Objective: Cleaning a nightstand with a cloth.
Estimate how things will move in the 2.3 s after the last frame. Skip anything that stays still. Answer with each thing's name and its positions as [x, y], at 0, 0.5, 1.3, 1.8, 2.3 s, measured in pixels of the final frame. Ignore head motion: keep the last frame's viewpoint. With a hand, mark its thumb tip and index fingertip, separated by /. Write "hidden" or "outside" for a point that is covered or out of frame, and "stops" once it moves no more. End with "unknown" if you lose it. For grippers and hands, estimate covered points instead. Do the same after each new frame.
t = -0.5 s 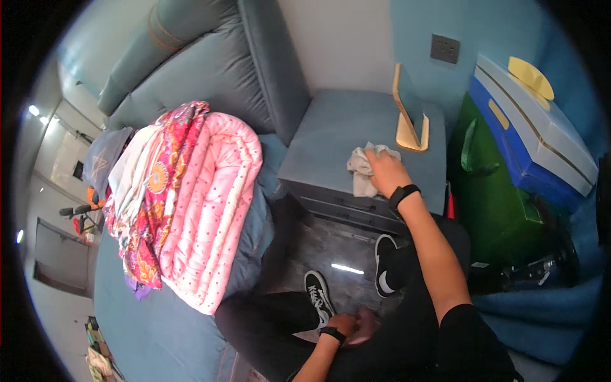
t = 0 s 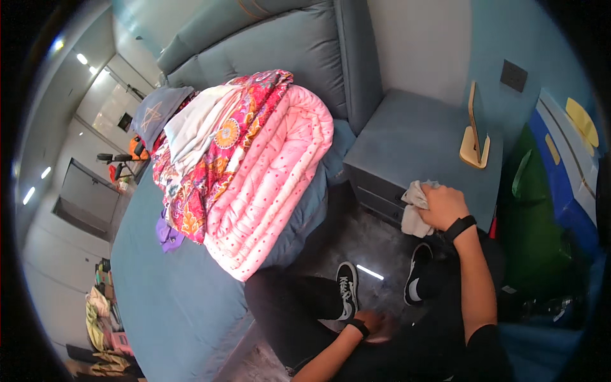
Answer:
light grey cloth: [416, 208] [402, 221] [384, 270] [404, 227] [399, 228]
right hand: [421, 205]/[425, 191] [410, 218]/[410, 218] [387, 266]/[389, 255] [410, 230]/[415, 214] [407, 227]/[408, 223]

